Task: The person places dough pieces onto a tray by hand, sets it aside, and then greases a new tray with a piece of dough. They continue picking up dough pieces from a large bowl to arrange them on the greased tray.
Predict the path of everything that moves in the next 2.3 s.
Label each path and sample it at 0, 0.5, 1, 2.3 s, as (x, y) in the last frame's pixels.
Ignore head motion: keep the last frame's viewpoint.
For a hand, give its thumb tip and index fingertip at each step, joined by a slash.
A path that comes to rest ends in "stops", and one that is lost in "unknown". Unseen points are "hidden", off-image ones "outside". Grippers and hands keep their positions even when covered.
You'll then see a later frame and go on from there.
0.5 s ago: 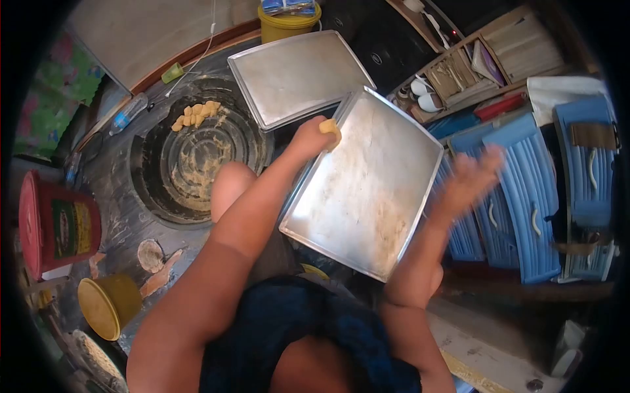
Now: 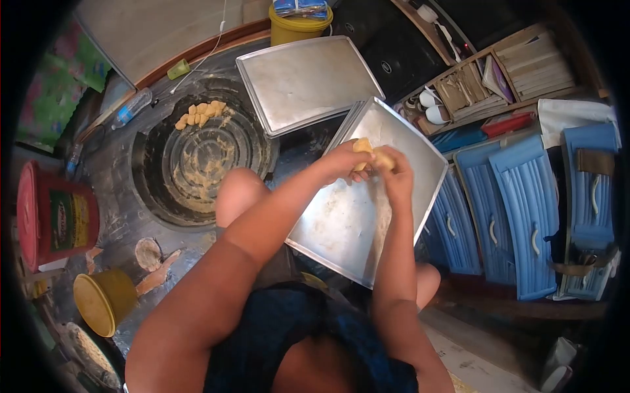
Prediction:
yellow dough piece: (383, 159) (384, 121) stops
yellow dough piece: (361, 151) (359, 142) hidden (316, 96)
left hand: (374, 157)/(374, 159) (363, 146)/(363, 139) (365, 135)/(367, 138) (221, 107)/(205, 100)
right hand: (377, 164)/(386, 146) (382, 129)/(394, 119) (406, 138)/(415, 129) (209, 123)/(215, 109)

